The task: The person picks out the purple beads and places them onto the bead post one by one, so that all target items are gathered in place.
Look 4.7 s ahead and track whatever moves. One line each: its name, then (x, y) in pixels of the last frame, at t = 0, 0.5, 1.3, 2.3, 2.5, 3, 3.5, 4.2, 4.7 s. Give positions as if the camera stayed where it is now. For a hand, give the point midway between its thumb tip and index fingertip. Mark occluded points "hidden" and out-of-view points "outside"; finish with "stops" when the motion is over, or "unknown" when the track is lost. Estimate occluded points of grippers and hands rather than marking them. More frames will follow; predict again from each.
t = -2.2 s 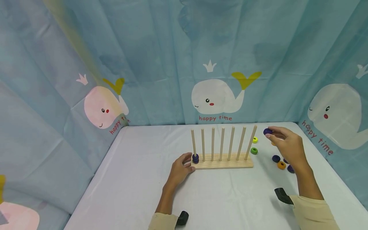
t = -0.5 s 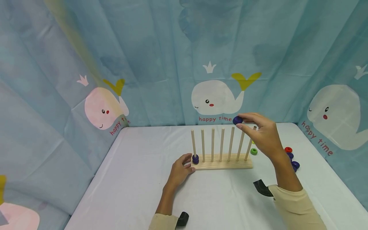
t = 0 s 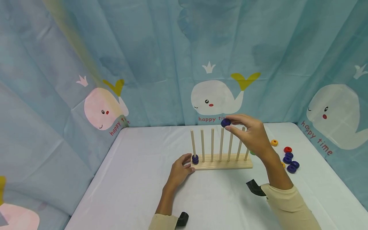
purple bead: (225, 123) (214, 123) (199, 129) (193, 128) (192, 129) (195, 154) stops
right hand: (223, 124) (211, 125) (196, 130) (189, 129) (189, 130) (194, 128) (208, 127) (234, 129) (250, 133)

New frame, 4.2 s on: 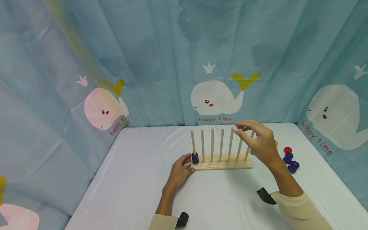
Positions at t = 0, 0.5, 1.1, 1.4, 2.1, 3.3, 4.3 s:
purple bead: (275, 159) (275, 159) (275, 159) (275, 159) (275, 159) (275, 158) (275, 151)
right hand: (234, 130) (250, 133) (263, 137) (267, 138) (274, 142) (273, 155) (273, 151)

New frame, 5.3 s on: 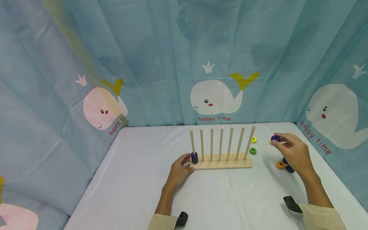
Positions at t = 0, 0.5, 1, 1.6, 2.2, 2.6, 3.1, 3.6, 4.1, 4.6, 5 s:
purple bead: (275, 139) (272, 130) (270, 123) (255, 120) (238, 120) (226, 122) (213, 127) (205, 128) (200, 129) (196, 129) (194, 128)
right hand: (272, 139) (270, 130) (268, 124) (254, 121) (237, 122) (224, 123) (210, 128) (202, 129) (197, 130) (193, 129) (191, 128)

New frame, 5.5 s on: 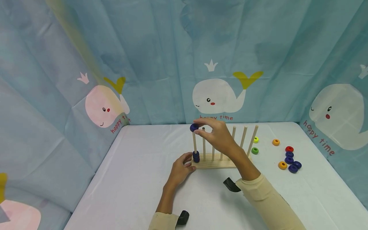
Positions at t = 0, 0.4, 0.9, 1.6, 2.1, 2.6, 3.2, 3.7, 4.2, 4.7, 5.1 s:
purple bead: (194, 128) (194, 128) (195, 151) stops
right hand: (191, 128) (191, 128) (192, 128) (210, 127) (233, 128) (255, 129) (272, 129) (281, 130) (289, 133) (290, 139) (290, 144)

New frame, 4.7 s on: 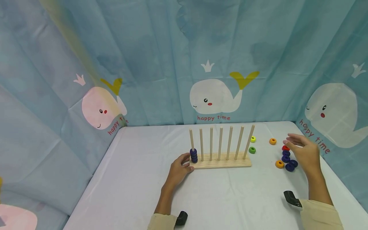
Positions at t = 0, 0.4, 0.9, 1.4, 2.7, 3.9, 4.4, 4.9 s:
purple bead: (286, 153) (286, 153) (286, 153) (286, 153) (283, 146) (275, 131) (269, 123) (261, 119)
right hand: (286, 138) (287, 143) (287, 147) (286, 150) (283, 145) (274, 130) (268, 123) (259, 119)

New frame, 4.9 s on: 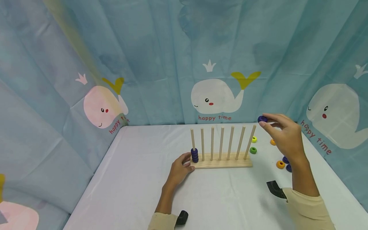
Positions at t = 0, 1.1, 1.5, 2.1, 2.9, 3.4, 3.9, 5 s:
purple bead: (262, 119) (229, 122) (220, 125) (209, 128) (199, 127) (194, 128) (193, 127) (194, 148)
right hand: (260, 120) (227, 123) (218, 126) (206, 130) (195, 129) (191, 129) (189, 128) (207, 125)

